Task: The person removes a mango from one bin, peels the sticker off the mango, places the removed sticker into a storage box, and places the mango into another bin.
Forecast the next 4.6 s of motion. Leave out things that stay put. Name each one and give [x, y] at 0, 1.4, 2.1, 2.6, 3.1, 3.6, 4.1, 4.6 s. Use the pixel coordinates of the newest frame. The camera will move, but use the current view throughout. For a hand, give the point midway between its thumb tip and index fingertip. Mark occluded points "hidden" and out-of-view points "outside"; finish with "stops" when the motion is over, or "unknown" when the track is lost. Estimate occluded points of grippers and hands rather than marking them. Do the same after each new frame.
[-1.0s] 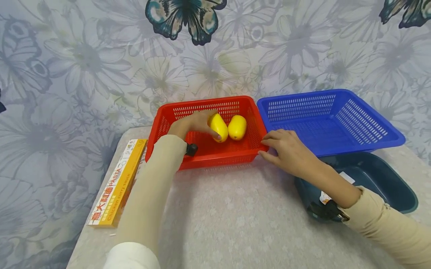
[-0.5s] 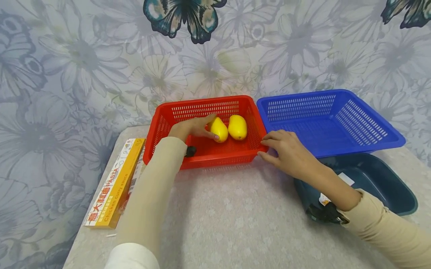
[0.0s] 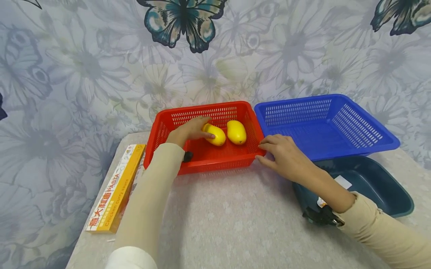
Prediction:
left hand: [208, 128] [196, 131] [167, 141] [148, 157] [144, 163] stops
right hand: [252, 154] [252, 155] [252, 154] [252, 155] [252, 155] [255, 155] [282, 153] [308, 150]

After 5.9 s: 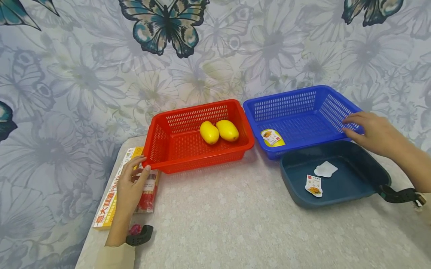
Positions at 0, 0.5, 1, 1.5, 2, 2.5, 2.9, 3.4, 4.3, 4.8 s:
yellow mango: [273, 140] [273, 140] [273, 140] [273, 140] [273, 140] [273, 140] [273, 140] [273, 140] [277, 135] [278, 125]
white printed fruit sticker: [271, 137] [271, 137] [271, 137] [271, 137] [271, 137] [271, 137] [271, 137] [271, 137] [277, 133] [274, 121]
left hand: [142, 161] [142, 161] [142, 162] [148, 157] [196, 140] [238, 119] [263, 112] [274, 121] [273, 134] [274, 123]
right hand: [338, 127] [357, 126] [365, 125] stops

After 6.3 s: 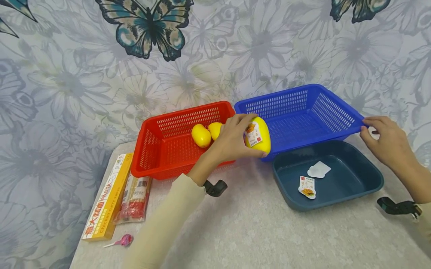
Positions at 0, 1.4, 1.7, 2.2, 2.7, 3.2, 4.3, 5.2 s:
yellow mango: [259, 137] [249, 170] [247, 177] [241, 192] [237, 199] [232, 205] [229, 209] [228, 212]
white printed fruit sticker: [253, 134] [243, 169] [240, 176] [235, 190] [231, 197] [227, 203] [225, 206] [225, 206]
left hand: [255, 133] [246, 169] [244, 176] [238, 189] [234, 196] [229, 202] [226, 208] [225, 210]
right hand: [359, 126] [359, 125] [360, 125] [361, 125] [361, 125] [360, 125] [358, 120] [265, 176]

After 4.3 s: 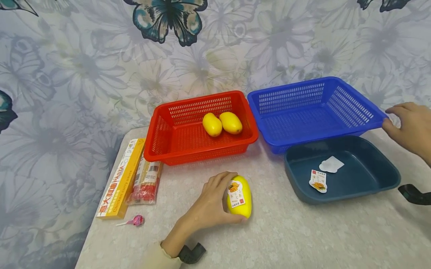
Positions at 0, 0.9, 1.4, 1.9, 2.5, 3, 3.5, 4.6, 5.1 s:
white printed fruit sticker: [236, 194] [235, 194] [240, 193] [240, 194] [264, 174] [287, 155] [301, 153] [300, 176] [300, 176]
right hand: [379, 116] [278, 166] [252, 192] [243, 203] [245, 174] [289, 153] [299, 153] [288, 151] [264, 142]

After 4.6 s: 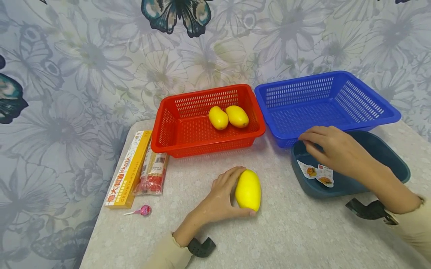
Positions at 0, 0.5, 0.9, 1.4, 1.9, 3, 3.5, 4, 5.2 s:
yellow mango: [248, 191] [248, 191] [248, 191] [248, 191] [247, 190] [203, 142] [194, 123] [192, 105] [199, 105]
left hand: [245, 190] [245, 189] [245, 190] [244, 190] [243, 188] [197, 141] [188, 120] [187, 102] [195, 102]
right hand: [297, 144] [272, 136] [261, 131] [253, 132] stops

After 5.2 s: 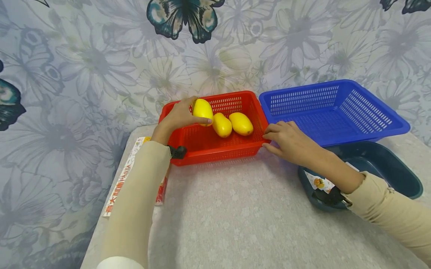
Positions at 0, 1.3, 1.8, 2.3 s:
yellow mango: [203, 112] [206, 128] [201, 129] [201, 129]
left hand: [199, 109] [202, 123] [196, 111] unknown

